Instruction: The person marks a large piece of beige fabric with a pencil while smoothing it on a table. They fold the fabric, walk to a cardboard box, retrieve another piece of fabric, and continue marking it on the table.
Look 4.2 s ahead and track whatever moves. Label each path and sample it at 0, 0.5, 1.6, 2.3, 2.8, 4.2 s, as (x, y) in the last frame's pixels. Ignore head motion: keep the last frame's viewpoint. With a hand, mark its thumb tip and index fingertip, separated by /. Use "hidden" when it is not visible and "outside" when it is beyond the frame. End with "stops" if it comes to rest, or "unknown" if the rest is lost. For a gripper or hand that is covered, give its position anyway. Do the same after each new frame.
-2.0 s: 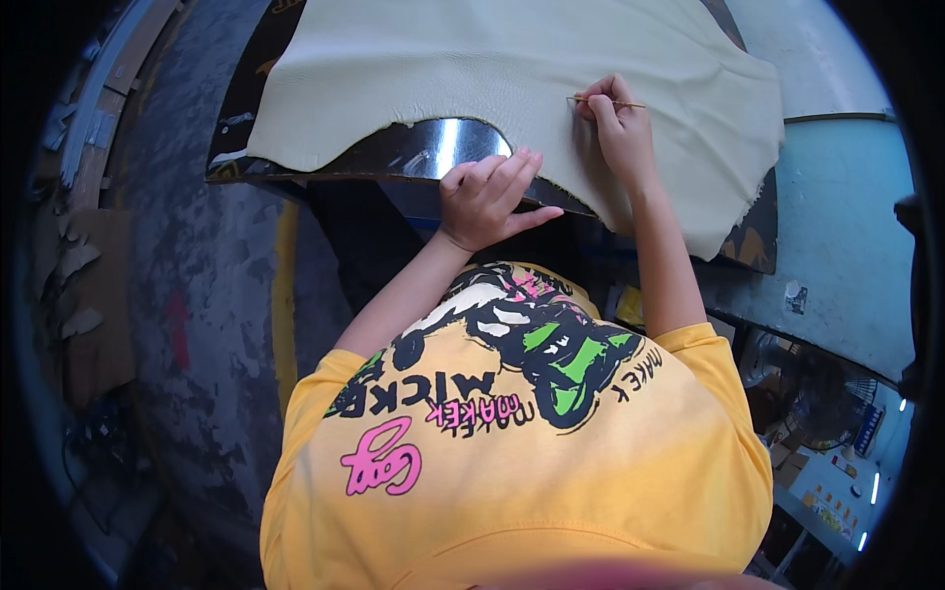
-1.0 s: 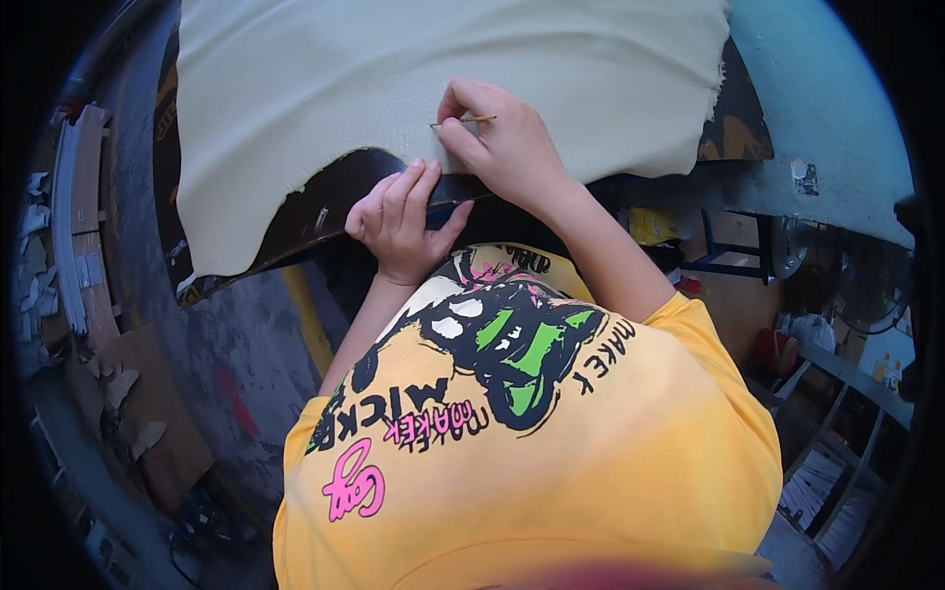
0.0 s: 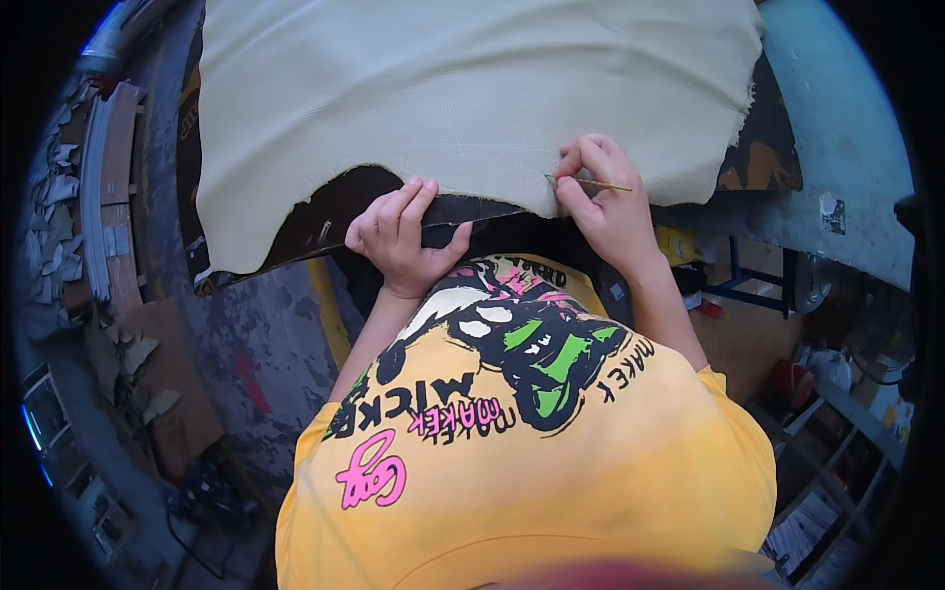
thin gold pencil: (589, 183) (619, 154) (652, 75) (477, 2) (429, 59) (273, 96)
left hand: (469, 218)/(430, 183) (470, 218)/(433, 183) (463, 220)/(426, 185) (294, 170)/(285, 153) (193, 108)/(198, 105) (242, 158)/(216, 96)
right hand: (567, 179)/(574, 176) (589, 146)/(584, 146) (631, 68)/(620, 69) outside (410, 64)/(401, 66) (257, 107)/(262, 111)

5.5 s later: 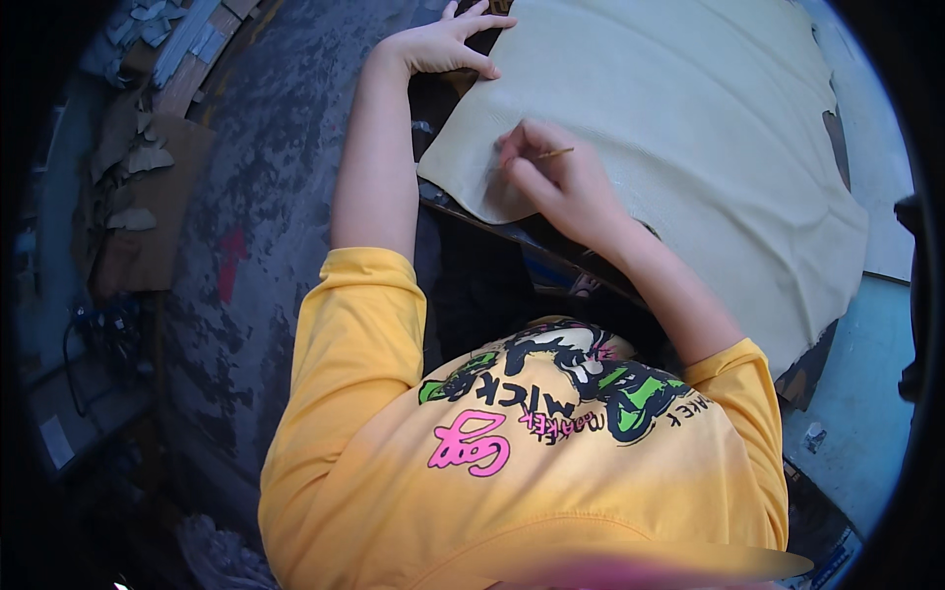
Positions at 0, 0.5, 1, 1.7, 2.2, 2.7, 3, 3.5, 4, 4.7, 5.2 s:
thin gold pencil: (537, 158) (575, 129) (589, 44) (632, 44) (651, 44) (666, 92) (590, 82) (592, 29) (604, 20) (585, 14) (585, 17)
large beige fabric sheet: (687, 111) (687, 111) (687, 111) (687, 111) (694, 97) (676, 109) (666, 85) stops
left hand: (488, 79)/(511, 21) (491, 85)/(507, 25) (497, 93)/(496, 21) (493, 75)/(493, 26) (513, 44)/(487, 46) outside outside outside outside stops
right hand: (515, 154)/(517, 150) (550, 137)/(555, 134) (573, 42)/(571, 45) (625, 34)/(612, 33) (650, 50)/(649, 33) (653, 86)/(634, 73) (581, 85)/(576, 90) (579, 30)/(567, 34) (591, 18)/(583, 19) (576, 14)/(569, 19) (572, 19)/(567, 24)

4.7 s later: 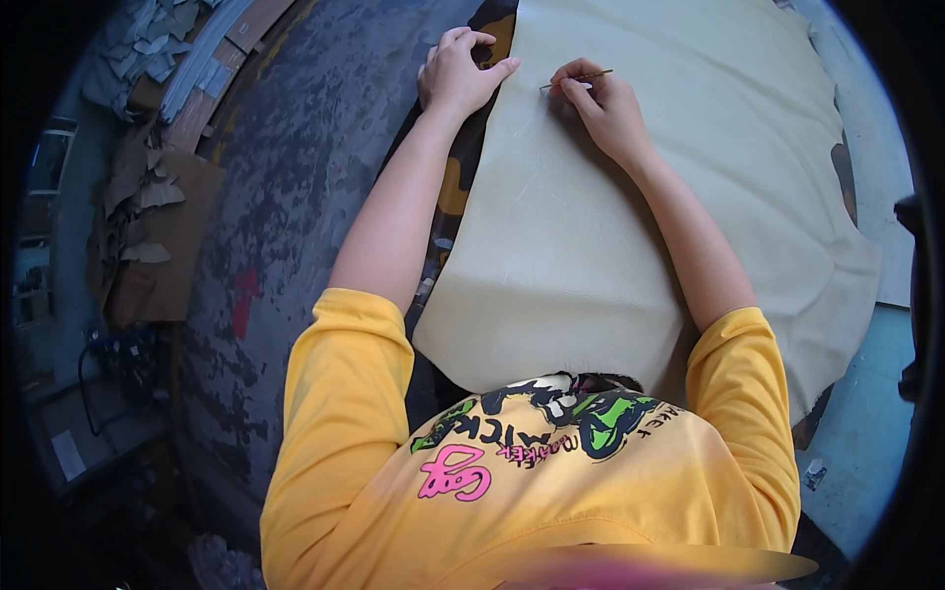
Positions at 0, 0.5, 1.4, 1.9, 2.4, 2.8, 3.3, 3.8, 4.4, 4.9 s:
thin gold pencil: (577, 80) (576, 84) (578, 40) (589, 68) (612, 37) (615, 18) (650, 30) (746, 96) (732, 85) (719, 69)
right hand: (566, 81)/(560, 86) (563, 88)/(557, 93) (573, 41)/(565, 44) (579, 61)/(569, 69) (597, 31)/(585, 39) (601, 14)/(588, 21) (646, 23)/(631, 21) (743, 89)/(731, 86) (726, 79)/(716, 81) (712, 63)/(704, 64)

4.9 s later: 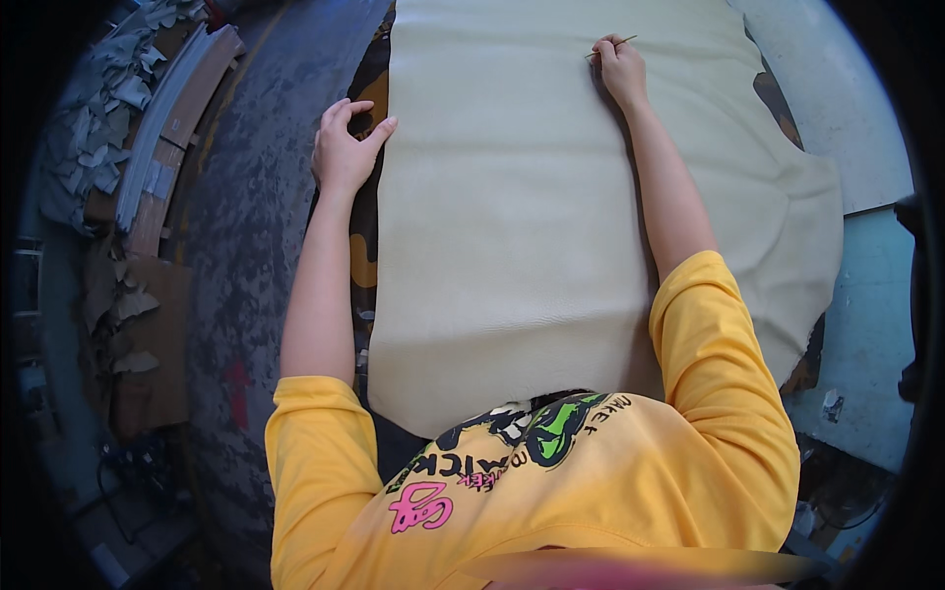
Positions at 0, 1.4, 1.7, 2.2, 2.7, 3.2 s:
thin gold pencil: (610, 46) (577, 96) (576, 118) (603, 96) (586, 115) (470, 115)
large beige fabric sheet: (564, 165) (564, 165) (564, 165) (564, 165) (564, 165) (597, 178)
left hand: (392, 121)/(366, 110) (394, 119)/(368, 104) (396, 120)/(368, 105) (388, 109)/(366, 98) (295, 338)/(303, 316) (374, 403)/(392, 375)
right hand: (601, 42)/(594, 47) (569, 93)/(556, 103) (570, 116)/(560, 124) (593, 91)/(577, 92) (573, 108)/(553, 106) (457, 124)/(451, 129)

